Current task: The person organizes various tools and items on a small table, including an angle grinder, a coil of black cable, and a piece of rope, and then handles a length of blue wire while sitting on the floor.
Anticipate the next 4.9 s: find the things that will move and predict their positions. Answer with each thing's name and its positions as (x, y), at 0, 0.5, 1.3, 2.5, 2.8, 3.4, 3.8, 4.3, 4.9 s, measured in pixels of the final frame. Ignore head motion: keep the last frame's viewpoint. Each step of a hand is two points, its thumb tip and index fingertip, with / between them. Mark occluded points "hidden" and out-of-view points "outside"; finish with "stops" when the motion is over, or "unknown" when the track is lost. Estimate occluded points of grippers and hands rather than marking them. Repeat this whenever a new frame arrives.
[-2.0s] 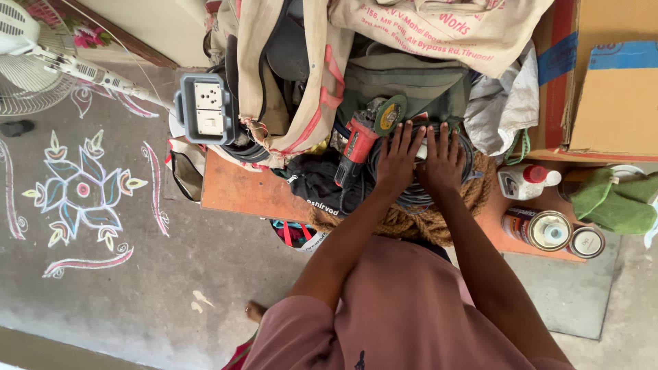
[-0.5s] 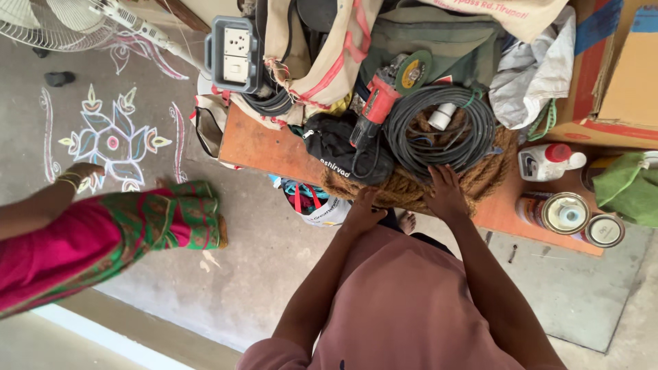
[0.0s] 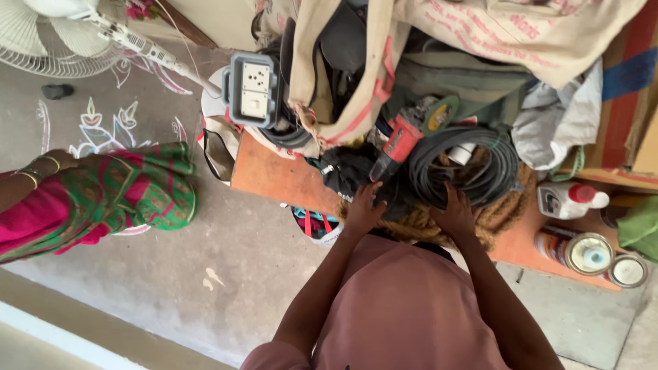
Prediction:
red angle grinder: (405, 138) (416, 145) (418, 156) (422, 157) (427, 154) (426, 159) (438, 193) (403, 141) (349, 5)
coil of black cable: (464, 165) (475, 175) (477, 188) (488, 232) (467, 232) (458, 203) (444, 230) (442, 194) (522, 85)
left hand: (385, 203)/(380, 181) (409, 182)/(396, 149) (411, 192)/(399, 161) (425, 228)/(431, 213) (411, 183)/(405, 162) (420, 197)/(418, 182) (420, 234)/(429, 193) (397, 219)/(385, 139) (349, 114)/(381, 90)
right hand: (431, 209)/(447, 181) (421, 170)/(444, 153) (437, 181)/(449, 169) (520, 263)/(481, 247) (502, 262)/(453, 240) (477, 190)/(450, 181) (467, 229)/(448, 208) (446, 242)/(435, 182) (491, 149)/(503, 71)

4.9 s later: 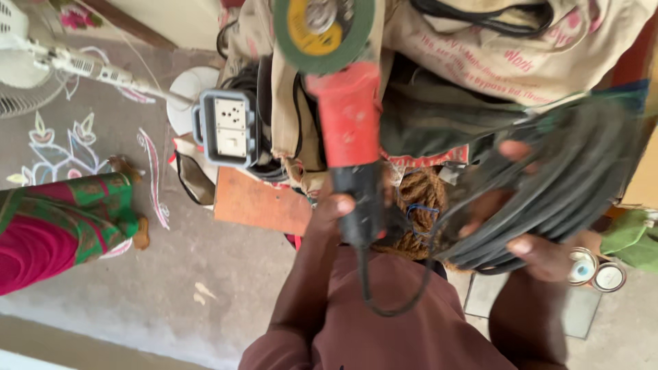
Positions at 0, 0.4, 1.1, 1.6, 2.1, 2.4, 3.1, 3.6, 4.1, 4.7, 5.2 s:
red angle grinder: (347, 113) outside outside outside outside stops
coil of black cable: (545, 185) outside outside outside outside (564, 13) stops
black pouch with white lettering: (362, 244) (362, 244) (362, 244) (362, 244) (362, 244) (362, 244) (362, 244) (365, 191) (367, 194) (367, 198) (381, 129)
left hand: (351, 201)/(378, 161) outside outside outside (441, 108)/(443, 80) (373, 126)/(377, 99) (357, 144)/(352, 123) (385, 184)/(387, 163) (360, 198)/(368, 172) (355, 210)/(361, 189) (391, 163)/(383, 105)
right hand: (510, 235)/(510, 147) (552, 39)/outside outside outside outside (483, 29)/outside (443, 163)/(471, 123) (425, 209)/(436, 182) (435, 205)/(438, 193) (430, 197)/(435, 185) (420, 183)/(424, 171)

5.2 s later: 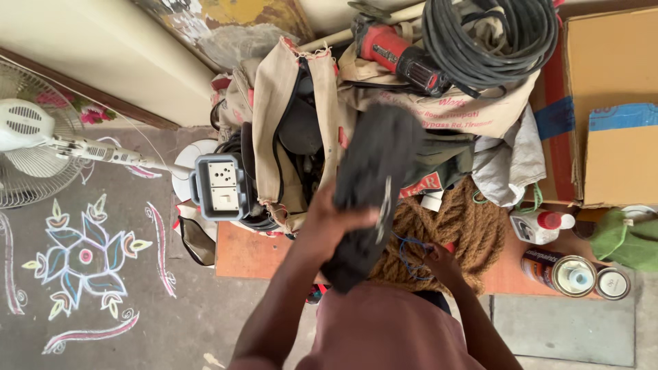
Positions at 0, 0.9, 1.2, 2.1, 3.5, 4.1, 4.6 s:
black pouch with white lettering: (372, 195) (406, 60) (400, 73) (268, 125) stops
grey extension socket box with cord: (222, 187) (222, 187) (222, 187) (222, 187) (188, 183) (204, 184) (198, 195)
left hand: (377, 219)/(371, 175) (391, 15)/(377, 6) (384, 36)/(362, 24) (287, 200)/(269, 186) (229, 201)/(204, 197) (249, 205)/(219, 194) (240, 201)/(212, 197)
right hand: (423, 255)/(427, 244) (422, 259)/(430, 244) (427, 261)/(433, 247) (419, 227)/(426, 212) (369, 271)/(374, 251) (364, 273)/(370, 252) (378, 275)/(381, 255)

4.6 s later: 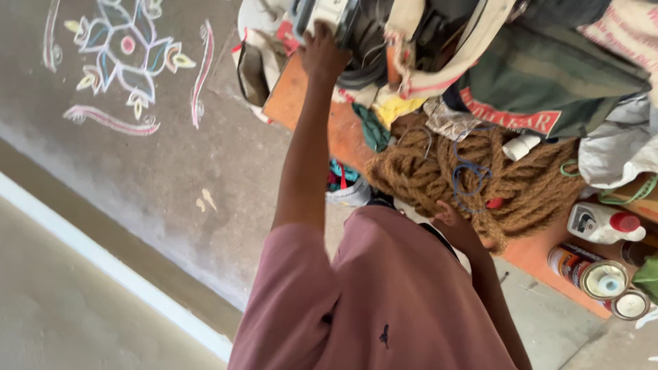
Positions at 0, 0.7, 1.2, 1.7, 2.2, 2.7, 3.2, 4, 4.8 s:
grey extension socket box with cord: (327, 12) outside stops
left hand: (349, 49)/(322, 21) (346, 99)/(328, 75) (310, 350)/(307, 355) (286, 296)/(282, 288) (301, 298)/(308, 290) (278, 304)/(287, 295) (265, 291)/(259, 281) (248, 267)/(245, 256) (242, 223)/(237, 216)
right hand: (430, 217)/(439, 200) (424, 303)/(434, 288) (398, 279)/(404, 255) (359, 294)/(360, 270) (320, 262)/(319, 248) (304, 253)/(304, 235) (304, 244)/(302, 228) (311, 258)/(317, 243) (323, 277)/(332, 273)

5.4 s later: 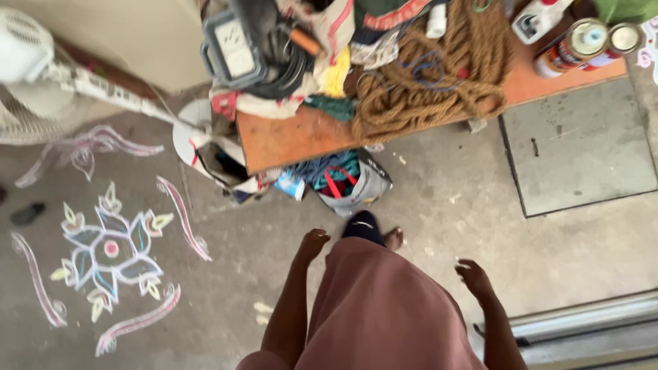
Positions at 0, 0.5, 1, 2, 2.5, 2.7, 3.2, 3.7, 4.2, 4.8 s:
beige canvas tool bag with red trim: (324, 26) (324, 26) (324, 26) outside outside outside outside outside outside outside
left hand: (334, 232)/(329, 226) (331, 146)/(324, 136) (316, 44)/(271, 38) (313, 25)/(264, 11) outside outside outside outside (354, 28)/outside (395, 92)/(398, 67)
right hand: (449, 260)/(451, 253) (441, 236)/(436, 232) (402, 67)/(407, 41) (364, 32)/(359, 15) (398, 55)/(401, 27) (418, 12)/outside outside outside (356, 29)/outside (418, 99)/(425, 68)

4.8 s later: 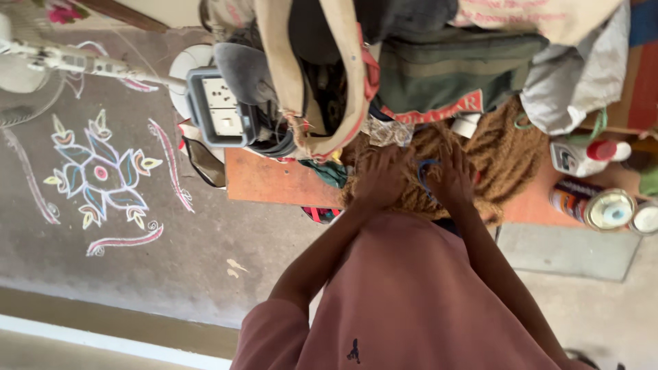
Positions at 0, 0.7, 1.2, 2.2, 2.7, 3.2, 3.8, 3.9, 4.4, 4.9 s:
thin blue wire: (427, 173) (443, 169) (479, 180) (531, 230) (513, 206) (443, 172) (445, 175) (445, 172) (428, 163) (438, 177)
left hand: (401, 175)/(409, 152) (385, 188)/(383, 163) (398, 175)/(395, 144) (455, 216)/(455, 218) (427, 196)/(425, 189) (416, 176)/(413, 171) (387, 167)/(386, 159) (361, 159)/(361, 153) (301, 136)/(296, 129) (359, 173)/(354, 143)
right hand: (429, 178)/(445, 146) (455, 176)/(460, 168) (501, 186)/(491, 185) (579, 233)/(563, 226) (623, 226)/(613, 218) (585, 212)/(598, 189) (505, 191)/(507, 178) (521, 198)/(530, 185) (542, 187)/(549, 186) (498, 182)/(519, 172)

